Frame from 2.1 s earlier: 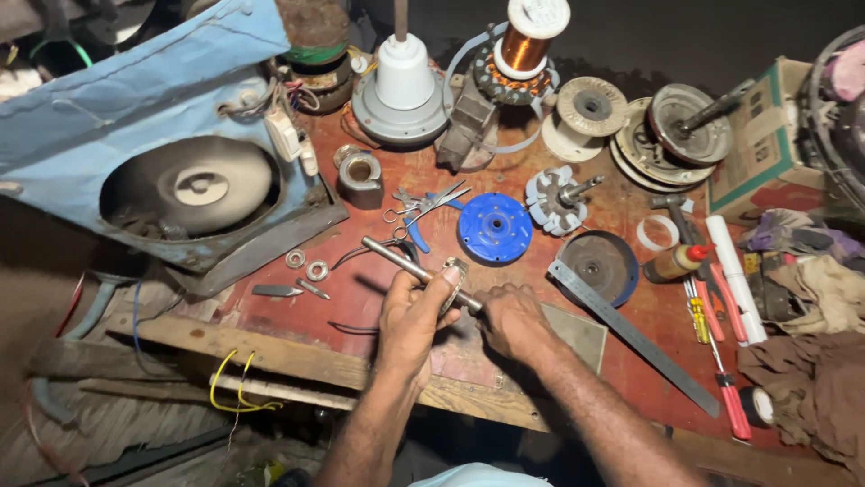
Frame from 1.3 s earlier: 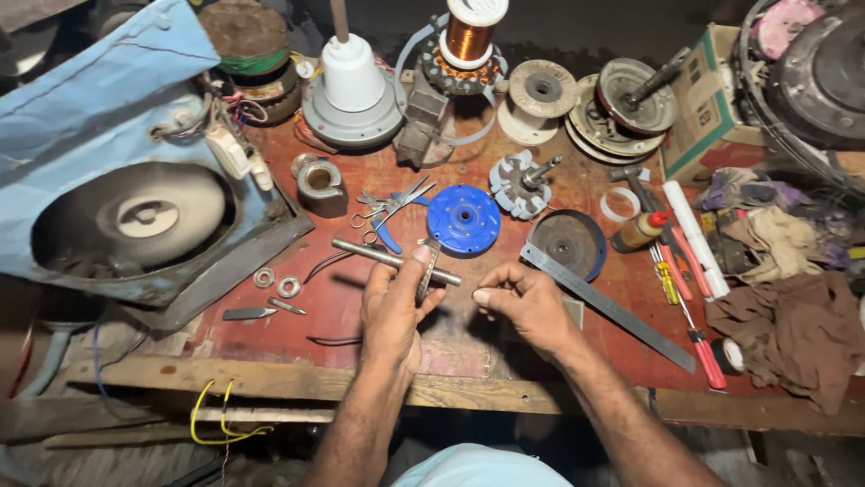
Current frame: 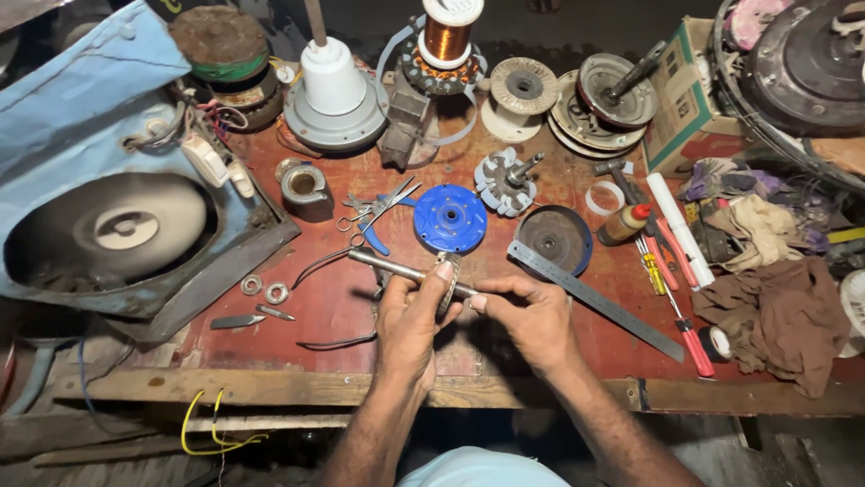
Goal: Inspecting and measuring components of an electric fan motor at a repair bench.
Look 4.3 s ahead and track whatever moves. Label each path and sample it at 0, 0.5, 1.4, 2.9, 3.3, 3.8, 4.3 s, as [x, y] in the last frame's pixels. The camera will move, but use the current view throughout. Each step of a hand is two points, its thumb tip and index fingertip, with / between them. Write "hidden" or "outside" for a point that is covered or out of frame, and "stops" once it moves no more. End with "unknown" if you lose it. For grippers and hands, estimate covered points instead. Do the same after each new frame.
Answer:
steel shaft with gear-like rotor: [445, 285] [446, 293] [465, 304] [469, 294] stops
left hand: [440, 269]/[437, 277] [439, 280]/[436, 284] [464, 290]/[457, 300] [322, 267]/[322, 258] [310, 275]/[312, 250] [321, 270]/[319, 251] [316, 272]/[316, 257]
right hand: [480, 303]/[479, 290] [470, 308]/[465, 283] [487, 324]/[487, 293] [396, 376]/[394, 360] [442, 369]/[447, 361] [349, 381]/[350, 368] [353, 358]/[348, 348]

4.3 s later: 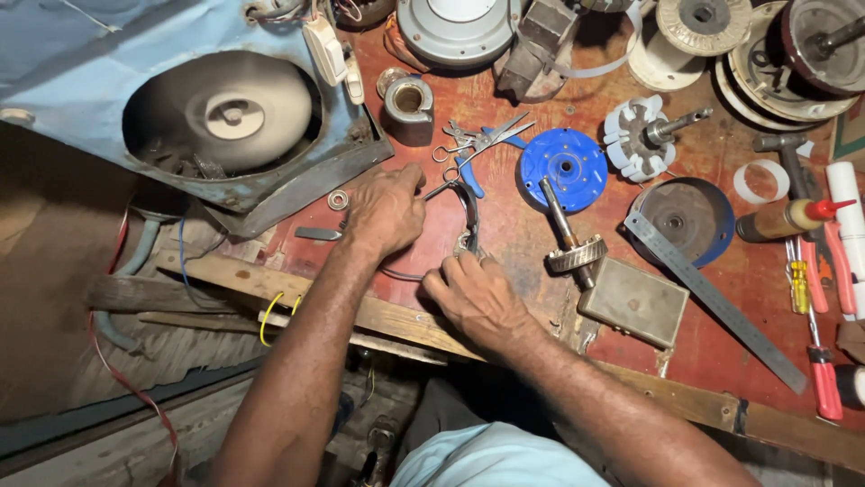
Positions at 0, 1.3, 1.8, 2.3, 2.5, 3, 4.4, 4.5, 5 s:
steel shaft with gear-like rotor: [576, 254] [576, 254] [576, 254] [576, 254] [576, 254] [576, 254] [576, 254] [573, 254] [558, 253]
black-framed eyeglasses: [468, 227] [600, 349] hidden hidden hidden hidden hidden hidden hidden
steel ruler: [715, 302] [715, 302] [715, 302] [715, 302] [715, 302] [715, 302] [715, 302] [715, 302] [685, 286]
left hand: [414, 199]/[416, 182] [485, 326]/[498, 309] unknown
right hand: [442, 298]/[438, 287] [716, 382]/[756, 357] unknown

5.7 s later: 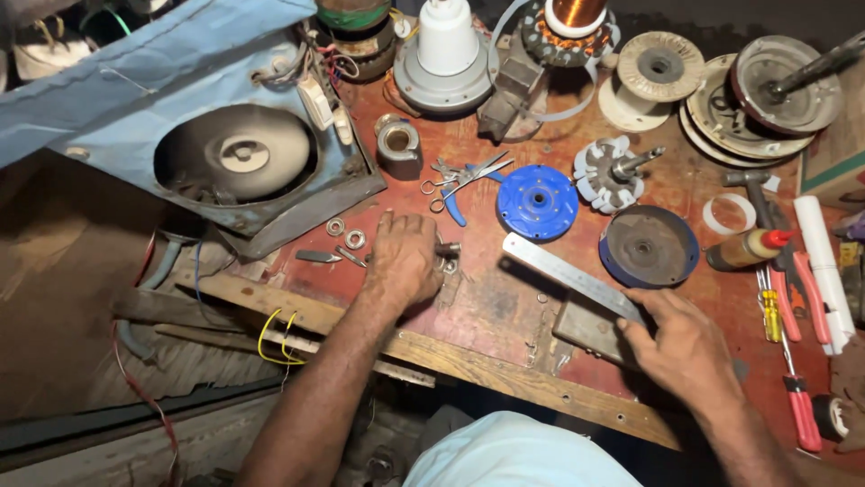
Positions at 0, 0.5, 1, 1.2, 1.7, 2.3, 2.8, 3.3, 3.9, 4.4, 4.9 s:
steel shaft with gear-like rotor: [430, 250] [434, 250] [433, 244] [433, 243] [411, 215] [404, 218] stops
steel ruler: [605, 296] [586, 271] [562, 257] stops
grey rectangular box: [595, 329] [595, 329] [595, 329] [595, 329] [595, 329] [595, 329] [596, 322] [559, 309] [391, 285] [346, 276] [354, 258]
small thin metal ring: [542, 298] [542, 298] [504, 285] [489, 280] [452, 268] [433, 249] stops
left hand: [439, 271]/[428, 232] [440, 267]/[427, 229] [441, 270]/[422, 214] [439, 268]/[423, 216] [429, 241]/[398, 190] [427, 236]/[394, 189] [420, 237]/[396, 194] [475, 288]/[474, 249] [387, 306]/[370, 258] [341, 305]/[344, 267] [445, 261]/[442, 227]
right hand: [626, 320]/[633, 291] [584, 283]/[587, 257] [539, 300]/[538, 288] [542, 301]/[536, 289] [463, 279]/[458, 266] [543, 275]/[545, 263] [607, 364]/[623, 298] [572, 348]/[569, 288] [420, 318]/[407, 269] [396, 317]/[389, 277] [517, 300]/[518, 266]

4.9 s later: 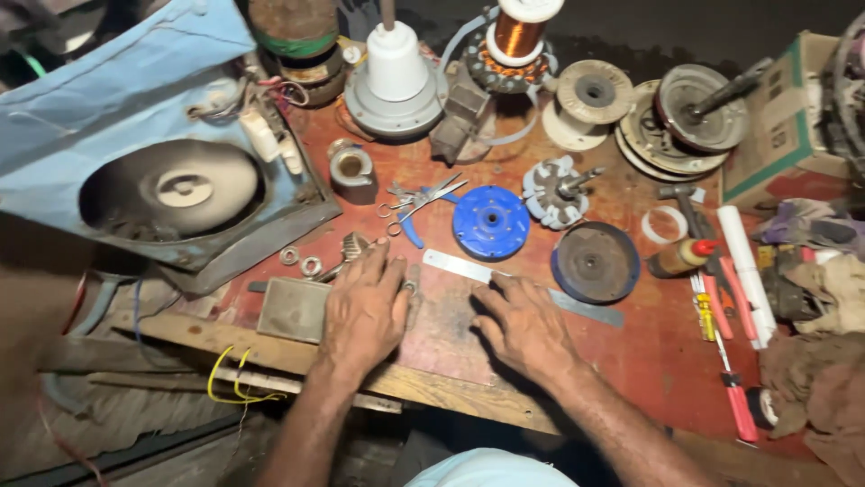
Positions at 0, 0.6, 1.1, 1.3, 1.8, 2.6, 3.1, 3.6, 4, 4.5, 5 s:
thick hollow metal cylinder: [353, 174] [362, 162] [424, 191] [437, 218] [469, 285] stops
left hand: [404, 292]/[399, 258] [377, 154]/[367, 137] [436, 202]/[433, 173] [459, 271]/[461, 243] [477, 228]/[457, 213] [463, 211]/[458, 193] [466, 221]/[450, 206] [476, 228]/[458, 201] [481, 230]/[468, 203] [480, 222]/[464, 205] [500, 297]/[457, 269]
right hand: [478, 326]/[478, 292] [546, 311]/[553, 284] [531, 294]/[537, 271] [520, 282]/[524, 263] [527, 263]/[533, 241] [526, 236]/[535, 225] [507, 241]/[515, 217] [510, 249]/[522, 218] [516, 256]/[529, 223] [513, 258]/[520, 222] [520, 280]/[510, 239]

